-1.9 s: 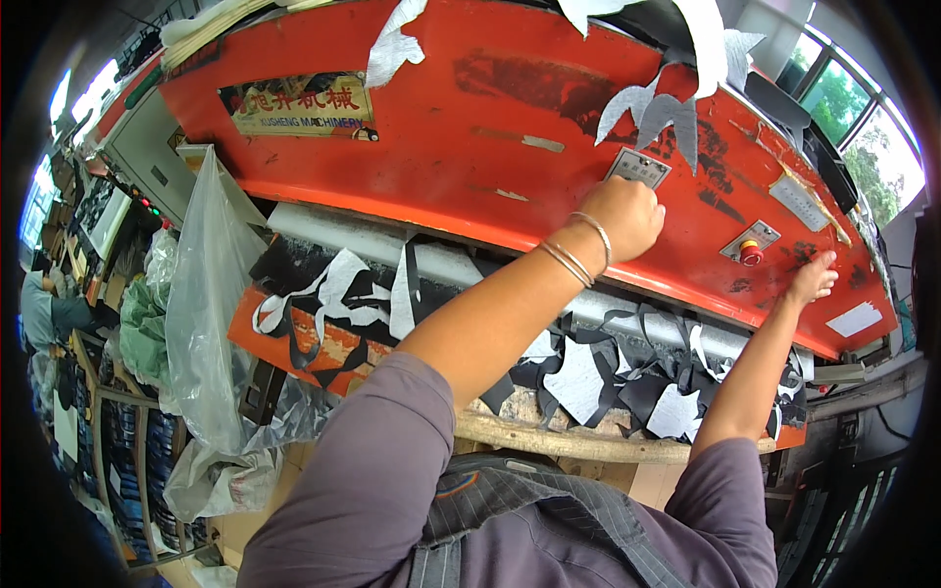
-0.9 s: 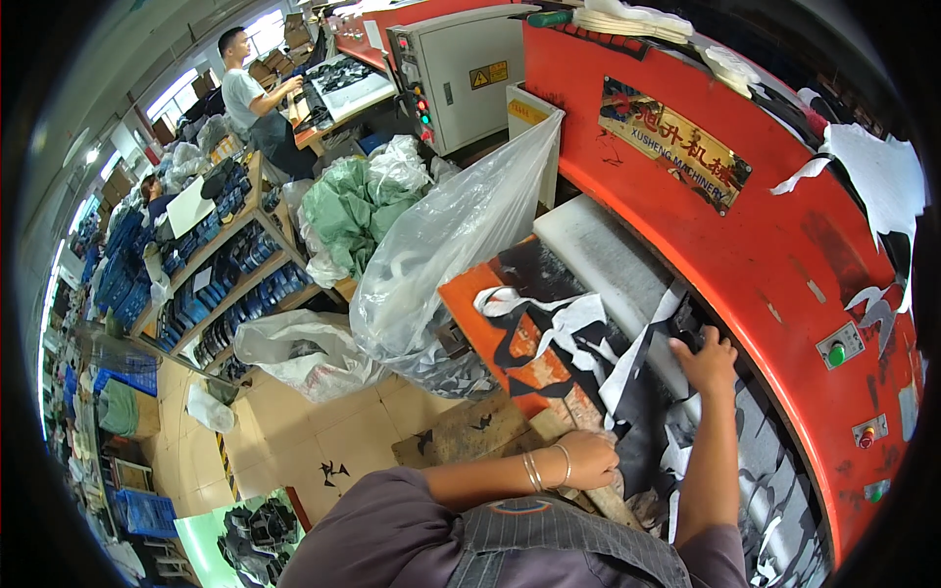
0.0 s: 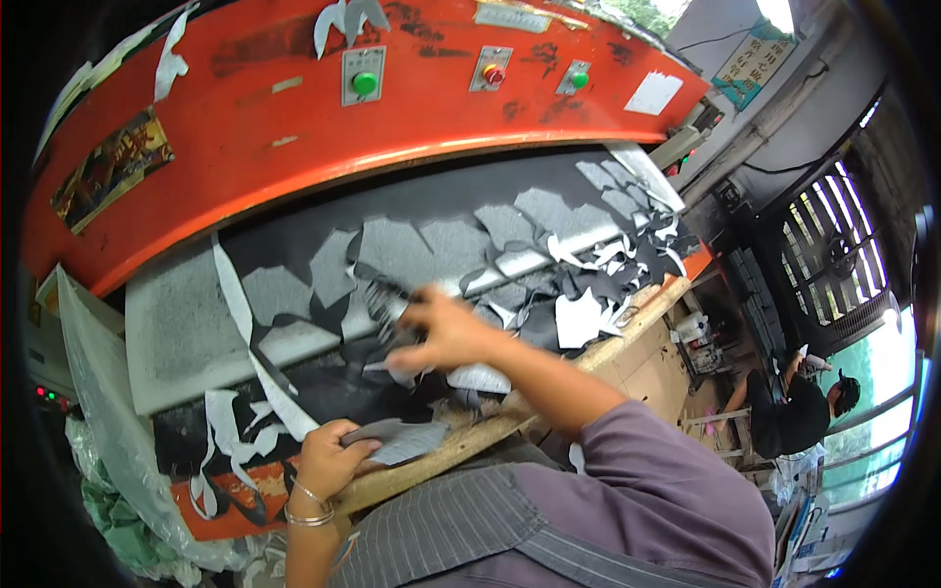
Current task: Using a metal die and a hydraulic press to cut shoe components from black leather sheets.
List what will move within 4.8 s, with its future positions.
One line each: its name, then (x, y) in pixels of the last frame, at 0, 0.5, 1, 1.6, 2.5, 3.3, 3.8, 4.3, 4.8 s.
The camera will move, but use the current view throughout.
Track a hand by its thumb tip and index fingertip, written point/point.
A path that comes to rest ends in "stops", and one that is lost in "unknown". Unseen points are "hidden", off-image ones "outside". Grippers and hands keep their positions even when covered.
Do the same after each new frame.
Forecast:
metal cutting die: (390, 309) (475, 252) stops
cut leather piece, grey backing: (400, 440) (402, 413) (518, 384) (553, 397) (517, 381) (520, 404) (519, 362) (512, 373) (322, 466)
cut leather piece, grey backing: (479, 378) (479, 378) (479, 378) (533, 349) hidden hidden hidden hidden hidden
cut black leather piece: hidden hidden (666, 249) (686, 249) (617, 313) hidden hidden hidden (551, 333)
left hand: (378, 445)/(364, 442) (384, 425)/(364, 411) (508, 379)/(486, 367) (542, 413)/(544, 402) (505, 386)/(480, 378) (506, 407)/(495, 378) (505, 383)/(504, 367) (506, 367)/(491, 359) (313, 483)/(283, 475)
right hand: (397, 367)/(408, 330) (487, 290)/(497, 250) (611, 279)/(614, 262) (689, 257)/(700, 234) (624, 319)/(614, 293) (562, 398)/(557, 389) (540, 374)/(545, 350) (548, 389)/(543, 376) (550, 354)/(540, 323)

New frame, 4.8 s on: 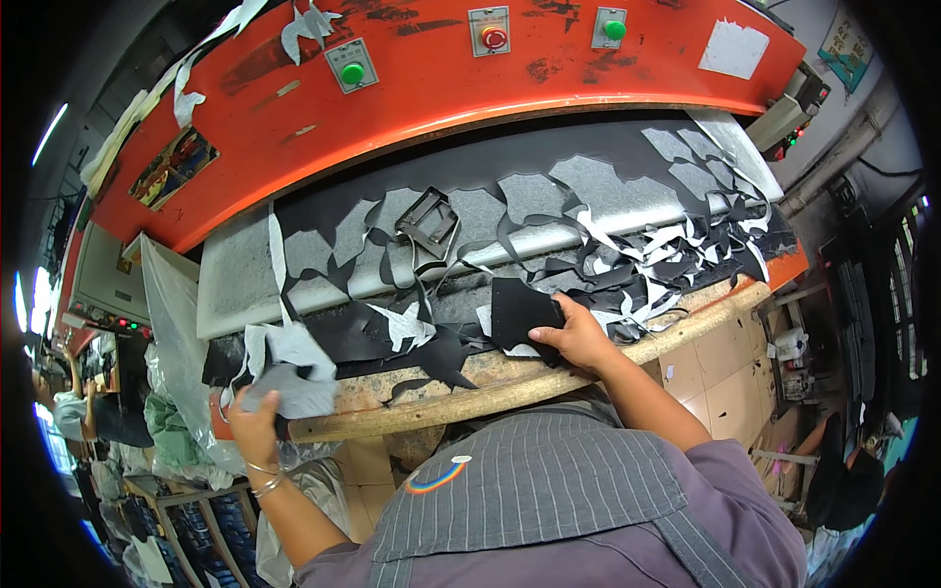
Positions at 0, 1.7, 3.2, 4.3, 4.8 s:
metal cutting die: (428, 223) (428, 223) (428, 223) (442, 333) (688, 264)
large black leather sheet: (478, 162) (478, 162) (504, 196) stops
left hand: (275, 394)/(262, 385) (633, 263)/(632, 256) (342, 281)/(337, 281) (468, 378)/(450, 380) (600, 265)/(576, 243)
right hand: (529, 339)/(532, 304) (803, 368)/(808, 363) (681, 180)/(694, 191) (774, 242)/(780, 239) (691, 263)/(672, 249)

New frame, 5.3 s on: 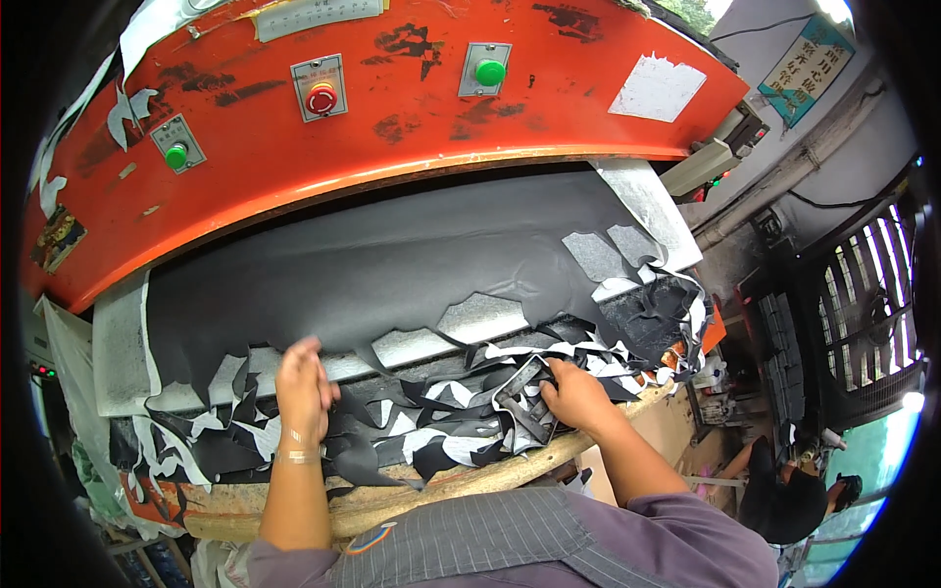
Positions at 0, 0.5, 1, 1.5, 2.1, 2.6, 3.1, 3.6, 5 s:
metal cutting die: (526, 400) (529, 341) (467, 262) (467, 257) (468, 261) (401, 281) (183, 343) (186, 351) hidden
left hand: (314, 356)/(314, 339) (361, 342)/(342, 306) (377, 506)/(328, 472) (314, 448)/(303, 433) (304, 510)/(281, 478) (181, 391)/(175, 372) (180, 410)/(165, 389) (181, 399)/(163, 376) (237, 516)/(237, 521)
right hand: (545, 385)/(551, 361) (536, 309)/(534, 301) (457, 233)/(436, 240) (492, 277)/(504, 245) (477, 325)/(489, 265) (383, 324)/(419, 302) (197, 387)/(192, 346) (204, 389)/(193, 345) (704, 299)/(721, 252)

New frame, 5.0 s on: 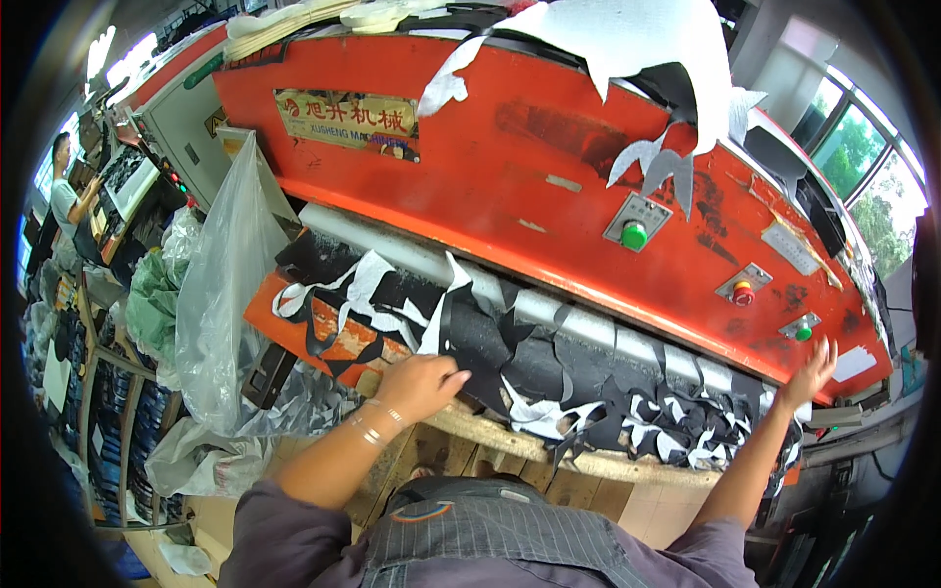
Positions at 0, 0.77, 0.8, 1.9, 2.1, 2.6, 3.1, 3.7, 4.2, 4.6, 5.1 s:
metal cutting die: hidden (466, 223) (466, 220) (471, 316) (515, 288) (507, 239) (512, 247) (504, 245) (504, 246) (508, 243) (522, 236)
left hand: (466, 378)/(445, 385) (467, 297)/(459, 286) (466, 282)/(463, 263) (463, 299)/(476, 299) (427, 316)/(427, 310) (474, 265)/(472, 230) (478, 259)/(487, 228) (469, 275)/(477, 247) (477, 269)/(476, 253) (474, 267)/(475, 256) (496, 246)/(491, 233)
right hand: (824, 347)/(831, 339) (468, 219)/(456, 212) (457, 218)/(446, 213) (476, 319)/(491, 310) (517, 296)/(532, 290) (516, 249)/(544, 245) (513, 295)/(536, 272) (505, 294)/(531, 276) (528, 292)/(545, 267) (529, 290)/(541, 265) (656, 268)/(683, 250)

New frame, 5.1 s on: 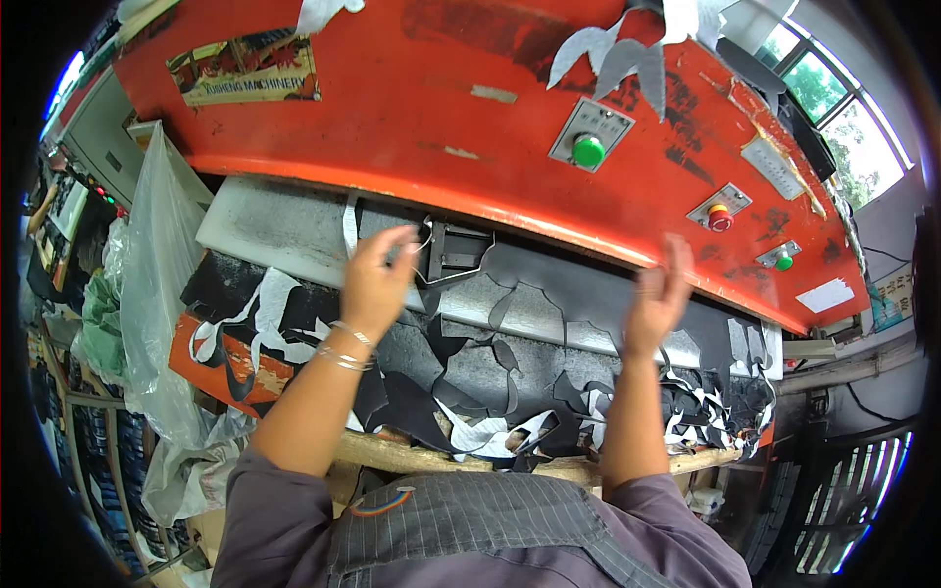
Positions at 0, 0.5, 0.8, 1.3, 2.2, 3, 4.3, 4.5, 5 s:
metal cutting die: (454, 251) (454, 251) (454, 251) (454, 251) (445, 329) (529, 222) (527, 237) (537, 248) (537, 248)
sliding cutting table with wooden handle bar: (522, 469) (522, 469) (525, 473) (512, 472) (503, 473) stops
left hand: (423, 251)/(416, 231) (638, 264)/(612, 274) (448, 481)/(429, 477) (448, 479)/(429, 464) (426, 359)/(430, 324) (468, 268)/(479, 232) (470, 249)/(477, 207) (498, 245)/(504, 221) (612, 291)/(588, 308)
right hand: (639, 267)/(674, 240) (826, 297)/(821, 290) (514, 524)/(523, 476) (519, 506)/(521, 468) (427, 366)/(467, 310) (562, 259)/(532, 258) (540, 285)/(562, 235) (648, 281)/(685, 253) (774, 294)/(797, 280)

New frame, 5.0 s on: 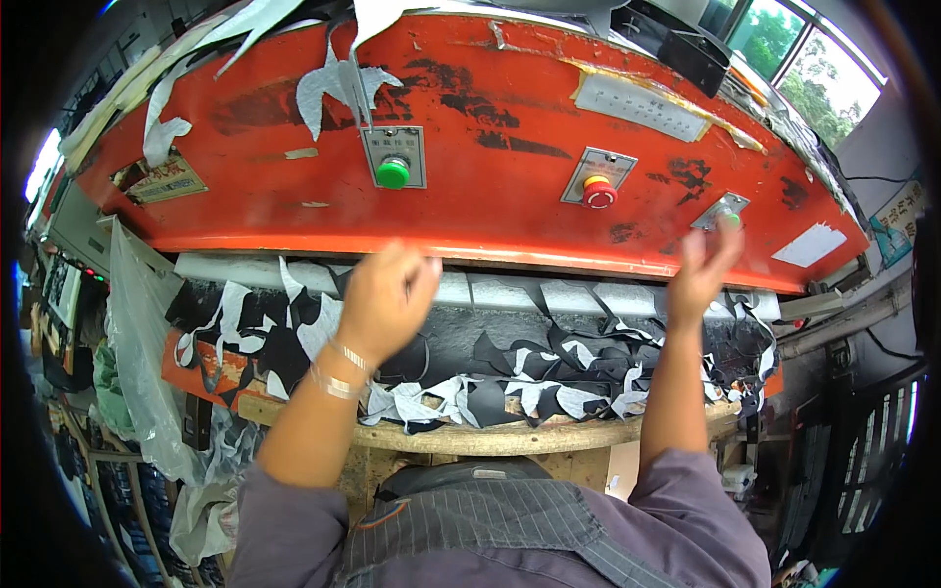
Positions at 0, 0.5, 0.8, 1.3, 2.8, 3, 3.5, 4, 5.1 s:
metal cutting die: (425, 231) (425, 231) (425, 231) (409, 262) (503, 247) (500, 246) (501, 249) (496, 255) (496, 255)
cut leather piece, grey backing: hidden hidden hidden (384, 275) (408, 333) stops
left hand: (434, 265)/(415, 283) (434, 431)/(428, 430) (431, 422)/(428, 418) (398, 289)/(375, 238) (453, 268)/(458, 235) (451, 270)/(457, 239) (455, 275)/(457, 243) (443, 196)/(434, 209) (473, 400)/(472, 386)
right hand: (687, 234)/(720, 214) (465, 455)/(463, 431) (442, 360)/(441, 323) (404, 306)/(414, 270) (524, 285)/(550, 250) (525, 291)/(542, 248) (522, 293)/(541, 252) (786, 214)/(806, 210) (491, 305)/(498, 258)

